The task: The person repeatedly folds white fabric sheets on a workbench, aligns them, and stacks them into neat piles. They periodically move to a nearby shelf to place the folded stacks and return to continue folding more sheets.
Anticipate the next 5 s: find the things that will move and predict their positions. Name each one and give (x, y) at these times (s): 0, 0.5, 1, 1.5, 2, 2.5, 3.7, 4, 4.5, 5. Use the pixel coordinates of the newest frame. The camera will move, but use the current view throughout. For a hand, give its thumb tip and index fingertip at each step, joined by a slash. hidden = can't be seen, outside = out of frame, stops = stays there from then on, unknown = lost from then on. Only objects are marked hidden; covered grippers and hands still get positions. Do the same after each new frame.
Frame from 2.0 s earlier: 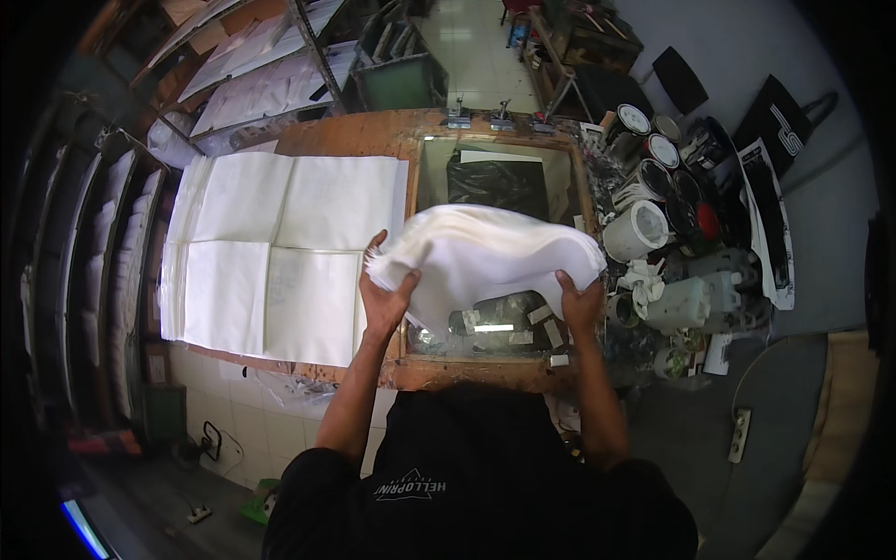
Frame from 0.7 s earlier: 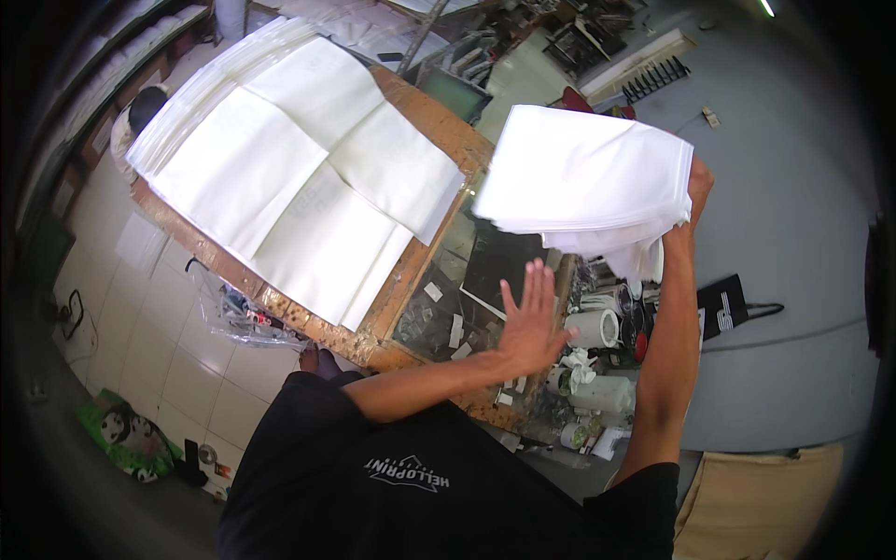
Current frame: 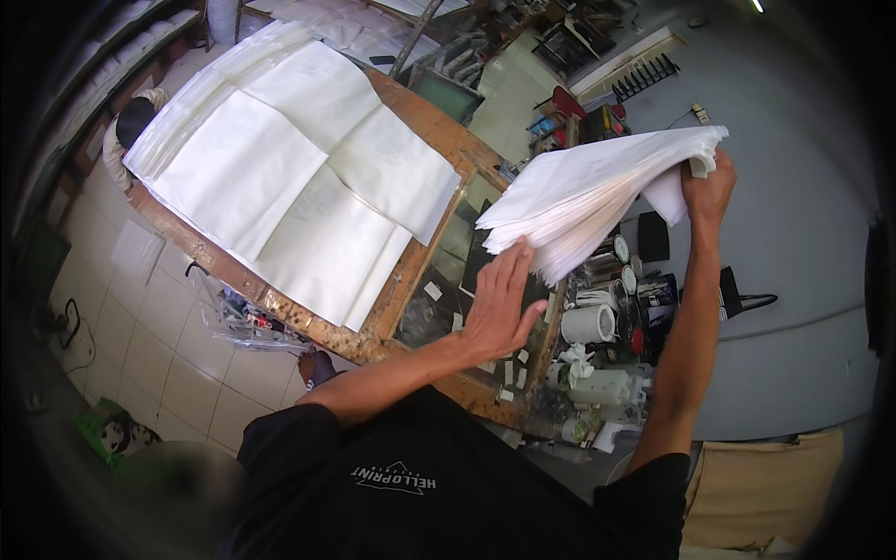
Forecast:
stack of white fabric sheets: (595, 193) (622, 189) (586, 255) (507, 299) (448, 297) (501, 268) (511, 295) (518, 288) (522, 281) (528, 279)
left hand: (543, 305)/(533, 251) (529, 322)/(518, 298) (441, 238)/(493, 258) (442, 281)/(429, 260) (428, 284)/(413, 271) (477, 304)/(458, 267) (487, 328)/(473, 265) (511, 350)/(499, 288) (507, 293)/(498, 261) (515, 289)/(524, 253)
right hand: (686, 148)/(693, 148) (710, 151)/(717, 148) (675, 257)/(685, 240) (560, 328)/(561, 318) (478, 327)/(492, 319) (485, 312)/(507, 301) (546, 293)/(567, 266) (547, 303)/(555, 302) stops

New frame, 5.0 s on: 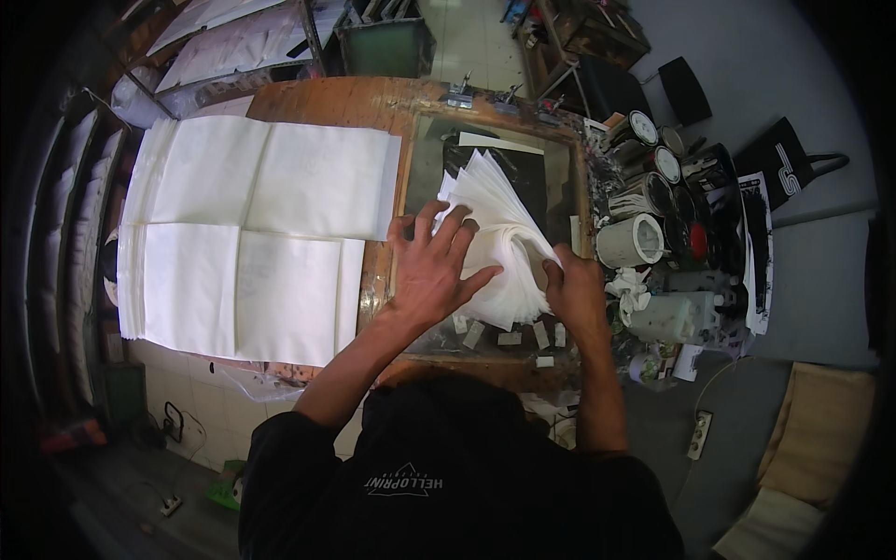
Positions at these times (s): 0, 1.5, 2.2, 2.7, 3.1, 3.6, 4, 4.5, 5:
stack of white fabric sheets: (504, 245) (582, 304) (553, 294) (452, 240) (480, 223) (477, 260) (478, 283) (468, 285) (465, 287)
left hand: (488, 268)/(477, 222) (486, 303)/(525, 304) (462, 323)/(478, 275) (487, 276)/(459, 228) (385, 264)/(346, 237) (404, 273)/(394, 259) (405, 300)/(385, 279) (409, 309)/(371, 272) (398, 306)/(370, 272)
right hand: (549, 262)/(555, 262) (653, 264)/(629, 202) (655, 181)/(635, 170) (503, 264)/(468, 252) (543, 264)/(544, 254) (550, 266)/(555, 261) (412, 286)/(440, 248) (537, 280)/(568, 269) (477, 299)/(518, 270)

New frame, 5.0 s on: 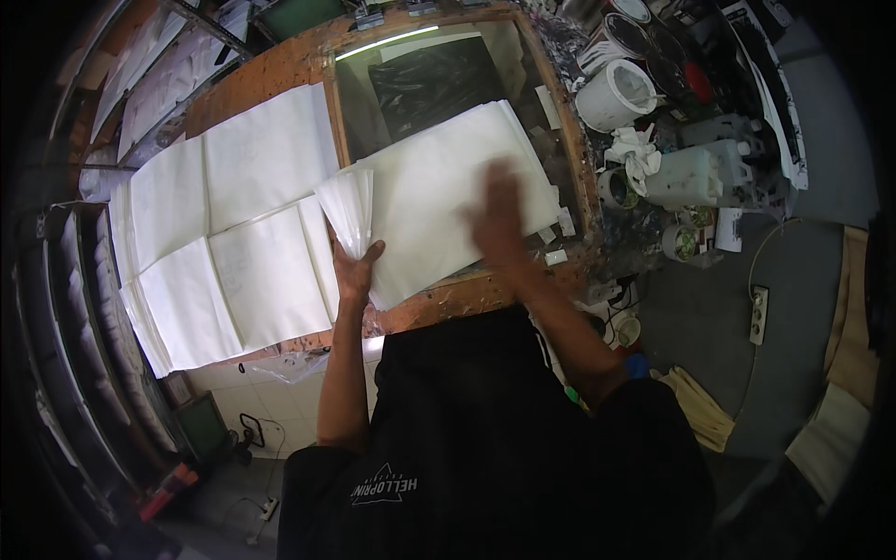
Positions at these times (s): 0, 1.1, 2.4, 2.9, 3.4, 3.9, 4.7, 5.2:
stack of white fabric sheets: (441, 200) (439, 199) (434, 197) (424, 172) (445, 144) (535, 152) (474, 182) (444, 203)
left hand: (380, 245)/(345, 222) (379, 251)/(348, 237) (370, 227)/(356, 218) (395, 240)/(343, 214) (389, 219)/(360, 197) (402, 197)/(452, 165) (351, 189)/(348, 175) (370, 202)/(329, 183)
right hand: (456, 210)/(489, 164) (409, 224)/(398, 177) (504, 158)/(522, 141) (522, 162)/(534, 133) (537, 157)/(542, 133) (500, 53)/(503, 29) (568, 144)/(562, 130) (520, 150)/(525, 141)

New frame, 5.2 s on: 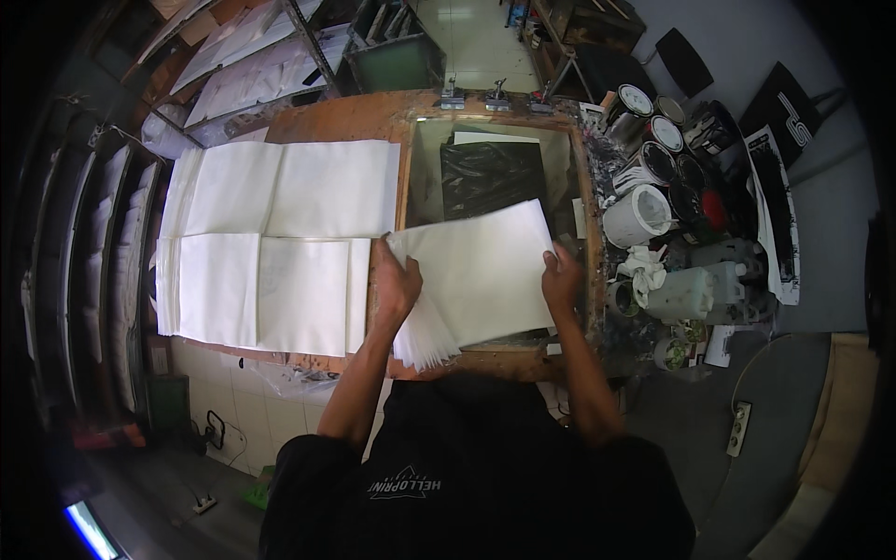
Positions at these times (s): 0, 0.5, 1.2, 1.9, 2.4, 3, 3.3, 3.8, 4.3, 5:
stack of white fabric sheets: (473, 280) (468, 234) (478, 274) (481, 229) (480, 236) (477, 278) (474, 234) (482, 240) (478, 271) (475, 276)
left hand: (413, 261)/(383, 233) (397, 239)/(338, 211) (400, 234)/(361, 233) (428, 263)/(337, 229) (417, 262)/(368, 238) (420, 255)/(397, 237) (411, 259)/(340, 238) (417, 274)/(350, 251) (400, 247)/(368, 227) (502, 276)/(492, 245)
right hand: (547, 250)/(553, 243) (557, 231)/(558, 222) (543, 258)/(549, 251) (559, 245)/(575, 227) (556, 256)/(567, 245) (536, 253)/(547, 245) (562, 261)/(571, 246) (554, 265)/(567, 255) (550, 267)/(549, 265) (538, 284)/(540, 279)

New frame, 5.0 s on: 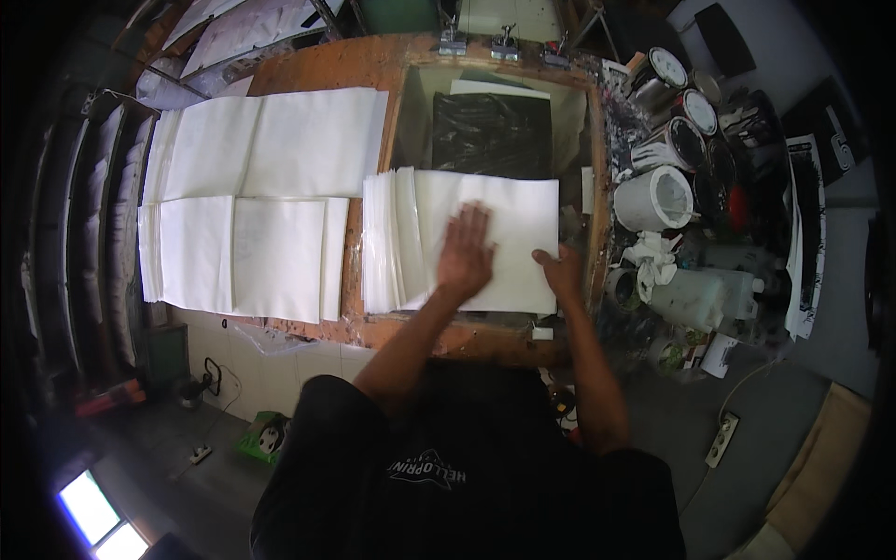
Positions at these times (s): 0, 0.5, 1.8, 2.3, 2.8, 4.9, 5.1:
stack of white fabric sheets: (465, 241) (462, 241) (468, 244) (474, 230) (475, 211) (445, 212) (262, 379)
left hand: (494, 243)/(486, 209) (531, 228)/(532, 203) (403, 222)/(349, 220) (430, 220)/(374, 198) (441, 241)/(382, 213) (422, 227)/(422, 199) (330, 308)/(329, 281)
right hand: (535, 255)/(538, 249) (533, 252)/(537, 246) (534, 241)/(537, 239) (536, 235)/(547, 229) (549, 249)/(565, 233) (387, 219)/(394, 178) (151, 377)/(157, 302)

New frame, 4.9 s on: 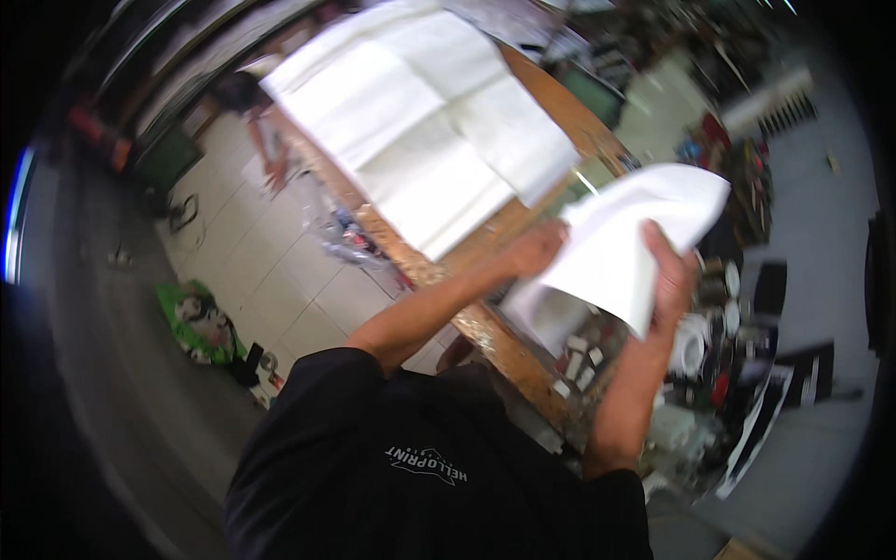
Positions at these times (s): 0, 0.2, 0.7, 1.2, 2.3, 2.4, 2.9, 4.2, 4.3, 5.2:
stack of white fabric sheets: (616, 252) (580, 231) (217, 214) (158, 172) (179, 98) (181, 99) (206, 68) hidden hidden hidden
left hand: (566, 249)/(567, 234) (483, 241)/(485, 224) (206, 198)/(238, 172) (165, 215)/(211, 200) (169, 124)/(166, 129) (169, 122)/(165, 127) (188, 76)/(181, 81) (200, 47)/(199, 54) (200, 48)/(199, 55) (159, 67)/(149, 68)
right hand: (646, 229)/(645, 214) (658, 158)/(644, 135) (179, 183)/(186, 154) (98, 157)/(102, 151) (189, 67)/(197, 58) (195, 70)/(203, 61) (231, 51)/(238, 49) (234, 20)/(238, 17) (233, 20)/(238, 17) (226, 69)/(235, 64)

